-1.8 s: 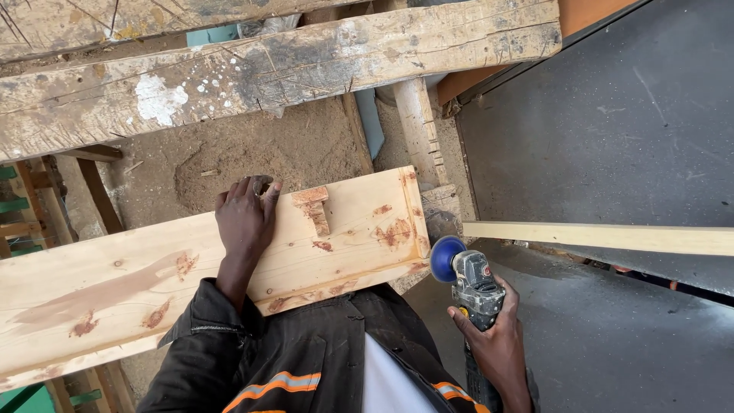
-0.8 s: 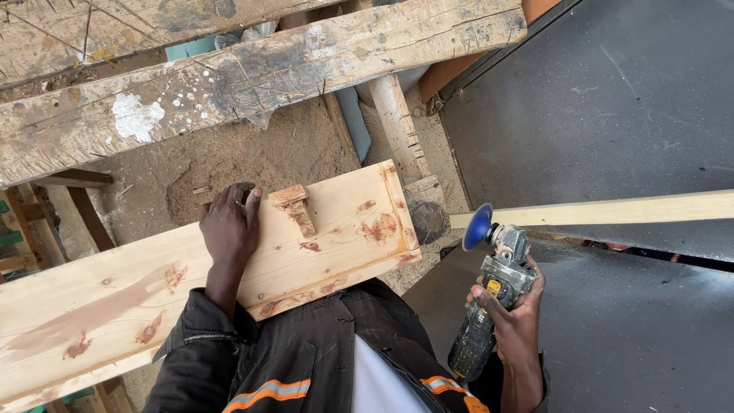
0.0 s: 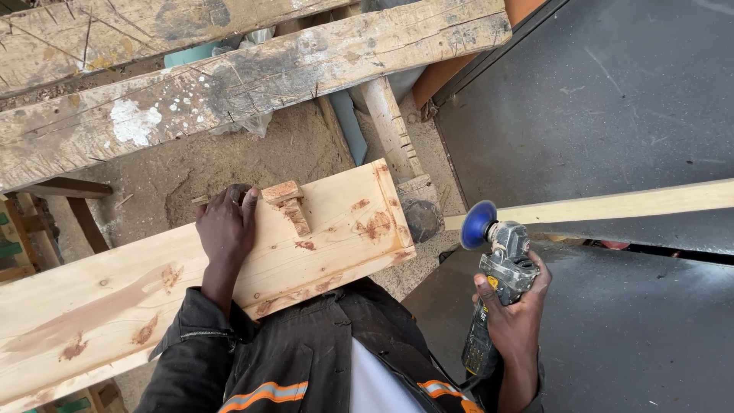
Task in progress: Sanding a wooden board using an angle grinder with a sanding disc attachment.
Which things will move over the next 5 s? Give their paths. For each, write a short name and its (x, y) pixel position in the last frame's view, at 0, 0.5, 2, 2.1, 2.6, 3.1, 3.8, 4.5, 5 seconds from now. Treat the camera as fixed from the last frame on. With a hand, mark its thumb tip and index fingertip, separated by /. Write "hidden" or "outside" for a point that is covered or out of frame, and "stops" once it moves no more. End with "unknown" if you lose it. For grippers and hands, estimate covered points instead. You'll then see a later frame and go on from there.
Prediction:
angle grinder with blue sanding disc: (500, 275) (441, 262) (423, 232) (428, 237) (425, 236) (424, 230) (414, 222) (408, 198) (425, 203)
left hand: (255, 191)/(247, 193) (256, 193)/(252, 198) (257, 190)/(251, 201) (257, 190)/(251, 201) (258, 191)/(251, 202) (257, 190)/(247, 209) (256, 191)/(248, 202) (256, 191)/(248, 208) (256, 191)/(247, 213)
right hand: (481, 278)/(528, 250) (426, 286)/(460, 246) (407, 254)/(442, 217) (412, 260)/(448, 223) (410, 270)/(443, 221) (404, 251)/(443, 215) (399, 239)/(432, 212) (389, 210)/(426, 190) (410, 217)/(444, 196)

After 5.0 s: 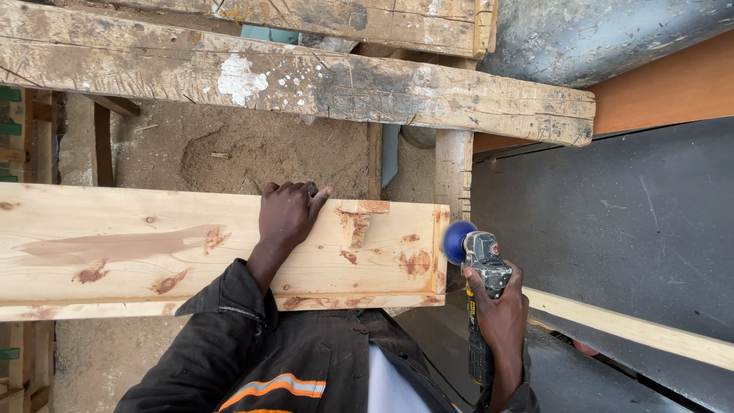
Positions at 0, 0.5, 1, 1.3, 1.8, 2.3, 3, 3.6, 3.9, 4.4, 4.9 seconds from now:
angle grinder with blue sanding disc: (484, 265) (481, 289) (477, 277) (478, 277) (462, 280) (484, 299) (481, 304) (485, 294) (478, 286) (478, 268) (482, 278)
right hand: (470, 273)/(499, 264) (466, 298)/(495, 286) (462, 285)/(493, 274) (461, 285)/(493, 274) (446, 289)/(478, 277) (466, 305)/(499, 295) (464, 313)/(497, 300) (466, 301)/(498, 290) (461, 295)/(492, 282) (459, 277)/(491, 265) (462, 286)/(494, 276)

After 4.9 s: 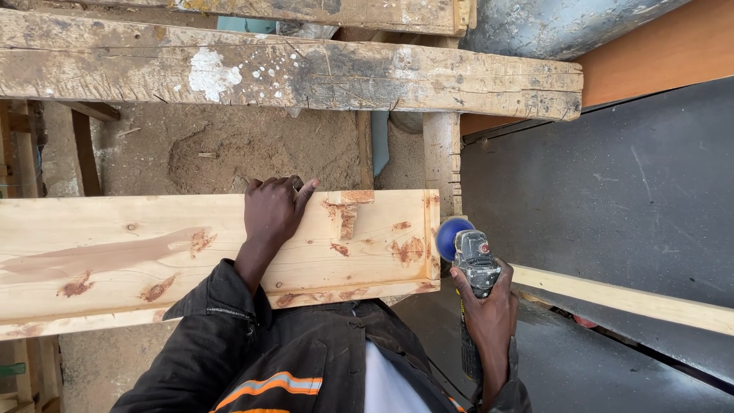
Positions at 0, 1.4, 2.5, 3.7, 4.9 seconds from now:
angle grinder with blue sanding disc: (476, 263) (461, 230) (473, 278) (460, 214) (498, 303)
left hand: (316, 184)/(294, 204) (313, 184)/(296, 195) (315, 181)/(295, 201) (314, 182)/(297, 194) (345, 248)/(325, 185)
right hand: (456, 272)/(488, 260) (440, 233)/(479, 224) (455, 286)/(487, 273) (437, 220)/(478, 209) (494, 309)/(517, 302)

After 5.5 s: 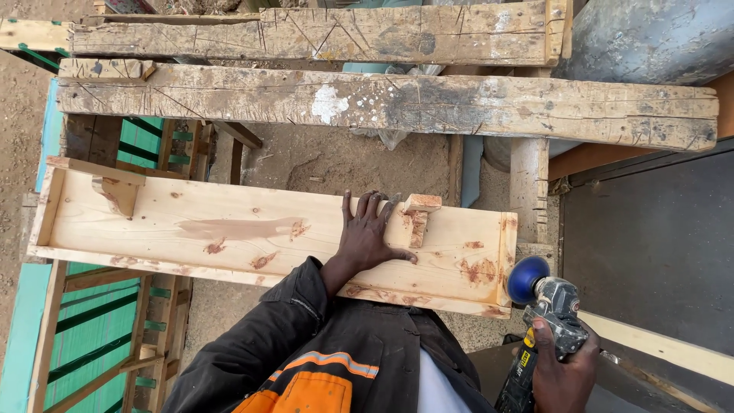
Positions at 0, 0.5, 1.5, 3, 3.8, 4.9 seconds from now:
angle grinder with blue sanding disc: (553, 318) (491, 294) (521, 307) (452, 229) (432, 212) (486, 278)
left hand: (416, 263)/(399, 192) (401, 231)/(388, 198) (417, 228)/(411, 237) (355, 190)/(342, 201) stops
right hand: (541, 321)/(569, 319) (471, 304)/(507, 291) (504, 311)/(538, 308) (420, 236)/(483, 224) (401, 220)/(459, 209) (469, 271)/(501, 287)

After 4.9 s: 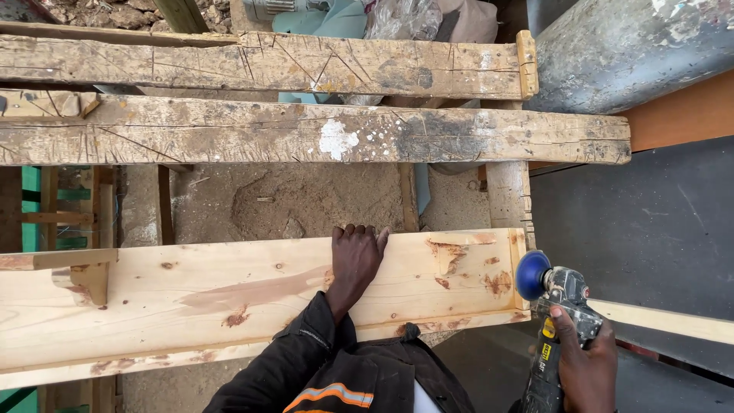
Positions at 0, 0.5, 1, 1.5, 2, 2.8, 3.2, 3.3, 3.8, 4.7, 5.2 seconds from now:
angle grinder with blue sanding disc: (565, 307) (529, 340) (481, 321) (372, 286) (362, 288) (354, 296) (349, 294) (353, 287) (367, 300) (370, 294) (346, 300)
pine board shelf with brackets: (292, 291) (280, 295) (287, 300) (279, 300) (265, 305) (261, 305) (256, 305) (256, 305) (258, 304) (259, 302) (250, 311)
left hand: (388, 231)/(370, 241) (356, 260)/(337, 234) (291, 260)/(274, 230) (124, 340)/(53, 360) (116, 350)/(58, 362) (110, 354)/(59, 363) (119, 354)/(59, 363) (119, 355)/(60, 364) (118, 354)/(61, 363) (120, 353)/(64, 360) (114, 356)/(61, 364)
right hand: (556, 306)/(573, 311) (517, 332)/(522, 331) (469, 340)/(492, 315) (373, 314)/(382, 265) (363, 315)/(371, 265) (352, 322)/(368, 273) (348, 320)/(362, 271) (350, 314)/(365, 267) (367, 327)/(378, 277) (368, 322)/(381, 275) (352, 327)/(354, 278)

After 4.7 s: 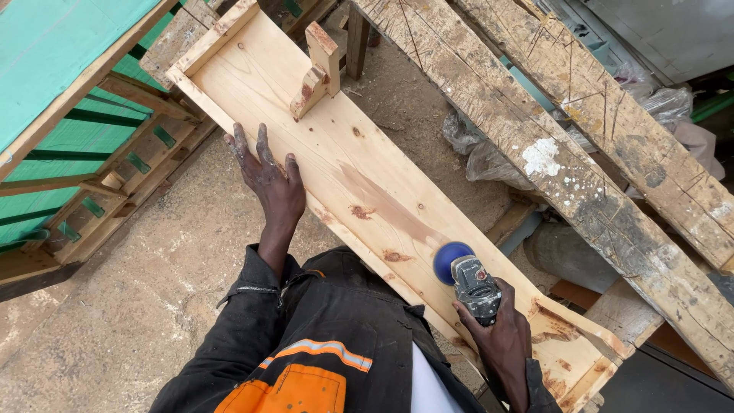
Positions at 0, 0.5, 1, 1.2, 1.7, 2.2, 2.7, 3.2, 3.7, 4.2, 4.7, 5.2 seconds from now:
angle grinder with blue sanding disc: (474, 287) (452, 273) (430, 274) (425, 274) (455, 280) (503, 296) (514, 323) (517, 322) (480, 301) (433, 272) (412, 260) (392, 242)
pine board shelf with brackets: (398, 213) (390, 213) (387, 211) (384, 210) (383, 210) (398, 220) (396, 226) (398, 228) (403, 228) (388, 217) (382, 214) (373, 209)
left hand: (288, 155)/(262, 125) (285, 153)/(260, 125) (284, 153)/(260, 126) (283, 151)/(260, 127) (282, 152)/(258, 127) (311, 159)/(283, 127) (421, 283)/(442, 204) (405, 262)/(434, 197) (341, 155)/(335, 130) (312, 143)/(305, 123) (308, 143)/(305, 125) (296, 143)/(300, 125)
right hand: (456, 305)/(494, 282) (440, 296)/(473, 264) (419, 300)/(448, 262) (416, 301)/(444, 262) (442, 301)/(477, 273) (483, 307)/(523, 295) (495, 330)/(530, 327) (496, 331)/(531, 326) (462, 322)/(500, 297) (422, 296)/(452, 260) (402, 285)/(433, 246) (379, 267)/(410, 230)

